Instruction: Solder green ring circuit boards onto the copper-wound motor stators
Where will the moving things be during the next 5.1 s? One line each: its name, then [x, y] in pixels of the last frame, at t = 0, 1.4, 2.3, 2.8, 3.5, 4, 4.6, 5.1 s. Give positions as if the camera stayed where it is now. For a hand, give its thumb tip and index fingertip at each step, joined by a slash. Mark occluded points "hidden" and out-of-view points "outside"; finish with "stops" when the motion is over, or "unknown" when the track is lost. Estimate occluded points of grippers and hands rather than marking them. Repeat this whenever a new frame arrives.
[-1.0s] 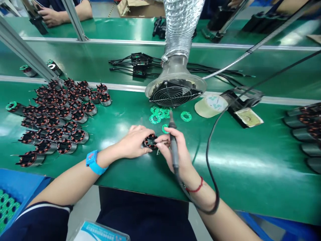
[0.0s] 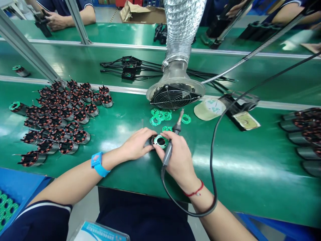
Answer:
grey soldering iron: [171, 141] [167, 140] [168, 144] [174, 149] [197, 155] [189, 146] [170, 142] [169, 146]
left hand: [152, 146]/[158, 137] [149, 140]/[150, 143] [157, 137]/[158, 129] [151, 133]/[150, 136] [148, 133]/[148, 136] [149, 132]/[148, 138] [147, 143]/[147, 144] [151, 137]/[151, 139]
right hand: [155, 144]/[160, 132] [152, 146]/[154, 132] [157, 150]/[158, 133] [163, 146]/[162, 133] [181, 149]/[175, 144] [176, 142]/[179, 127] [158, 146]/[161, 127] [157, 148]/[159, 132]

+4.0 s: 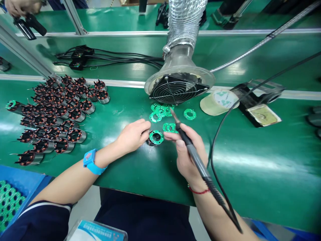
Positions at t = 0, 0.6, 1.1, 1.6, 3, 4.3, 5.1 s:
grey soldering iron: [191, 147] [170, 141] [168, 147] [192, 153] [169, 140] [194, 160] [176, 143]
left hand: [147, 130]/[146, 136] [145, 142]/[145, 143] [149, 136]/[149, 138] [144, 134]/[144, 137] [146, 136]/[148, 139] [146, 133]/[145, 135] [155, 147]/[156, 131]
right hand: [176, 142]/[180, 125] [157, 145]/[159, 125] [155, 148]/[156, 131] [178, 149]/[176, 137] [153, 147]/[158, 128] [180, 155]/[172, 147] [159, 143]/[164, 129]

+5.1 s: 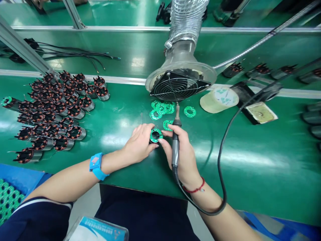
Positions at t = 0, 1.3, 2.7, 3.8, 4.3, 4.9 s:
grey soldering iron: [176, 139] [177, 144] [198, 139] [248, 123] [254, 116] [255, 120]
copper-wound motor stator: [155, 137] [159, 137] [157, 137] [136, 51] stops
green ring circuit board: [156, 135] [162, 136] [161, 136] [138, 43] stops
copper-wound motor stator: [258, 71] [258, 71] [258, 71] [258, 71] [299, 12] [142, 72]
right hand: [159, 139]/[165, 126] [163, 140]/[166, 125] [185, 132]/[186, 118] [244, 113]/[244, 101] [249, 109]/[248, 96] [238, 112]/[247, 97]

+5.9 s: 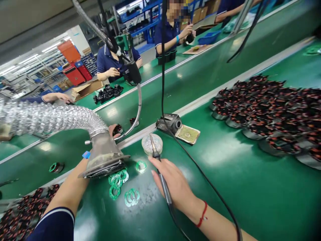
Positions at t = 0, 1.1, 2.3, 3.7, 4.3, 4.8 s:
grey soldering iron: [161, 174] [160, 178] [137, 223] outside outside outside
copper-wound motor stator: [134, 122] [87, 146] [103, 239] outside outside outside
green ring circuit board: hidden hidden [126, 229] outside stops
copper-wound motor stator: [117, 131] hidden [62, 221] stops
left hand: [122, 133]/[120, 127] [99, 153]/[94, 140] outside/[92, 226] outside/[115, 232] outside/[113, 237] outside/[116, 238]
right hand: [155, 169]/[149, 159] [151, 169]/[143, 160] [129, 238]/[123, 218] outside outside outside

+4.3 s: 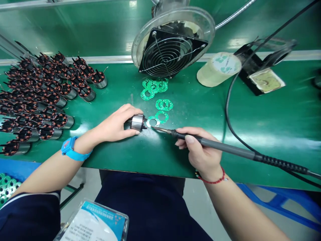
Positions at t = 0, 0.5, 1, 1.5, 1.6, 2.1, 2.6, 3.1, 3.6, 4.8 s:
grey soldering iron: [202, 141] [203, 141] [201, 140] [198, 142] [195, 142] [174, 133] [165, 127] [173, 131] [172, 122] [167, 130]
copper-wound motor stator: [137, 123] [141, 124] [141, 124] [140, 124] [140, 124] [137, 123] [139, 129] [145, 129] [149, 127] [145, 128]
green ring circuit board: [153, 123] [153, 123] [153, 123] [153, 123] [153, 123] [153, 123] [156, 126] [158, 130] [157, 121] [145, 129]
left hand: [140, 133]/[144, 117] [143, 133]/[147, 118] [142, 132]/[148, 117] [142, 132]/[147, 118] [142, 133]/[146, 118] [144, 132]/[143, 118] [137, 134]/[148, 122] [138, 132]/[143, 125] [146, 136]/[149, 121] [147, 133]/[154, 125]
right hand: [183, 135]/[175, 132] [186, 134]/[177, 130] [183, 133]/[176, 130] [178, 136]/[177, 126] [176, 136]/[175, 122] [158, 129]/[161, 118] [145, 132]/[154, 112] [153, 137]/[160, 117] [152, 128]/[159, 107] [154, 131]/[160, 115]

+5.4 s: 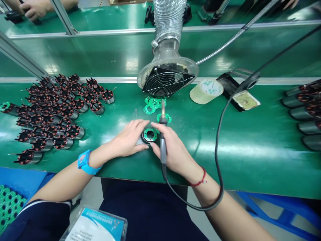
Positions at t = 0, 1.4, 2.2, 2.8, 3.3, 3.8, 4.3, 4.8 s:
grey soldering iron: [163, 137] [179, 138] [161, 132] [150, 139] [174, 136] [173, 138] [156, 132] [155, 134]
copper-wound motor stator: [148, 137] [142, 134] [145, 131] [141, 133] stops
green ring circuit board: [150, 135] [143, 132] [146, 129] [142, 131] stops
left hand: [147, 145]/[150, 125] [136, 129]/[135, 132] [139, 132]/[137, 130] [140, 127]/[139, 129] [137, 126]/[137, 127] [137, 125]/[136, 127] [138, 128]/[138, 127] [141, 129]/[141, 132]
right hand: [152, 142]/[152, 126] [168, 133]/[162, 130] [147, 137]/[149, 120] [144, 139]/[138, 125] [162, 135]/[160, 124] [162, 136]/[161, 125] [144, 138]/[146, 119] [142, 141]/[142, 124]

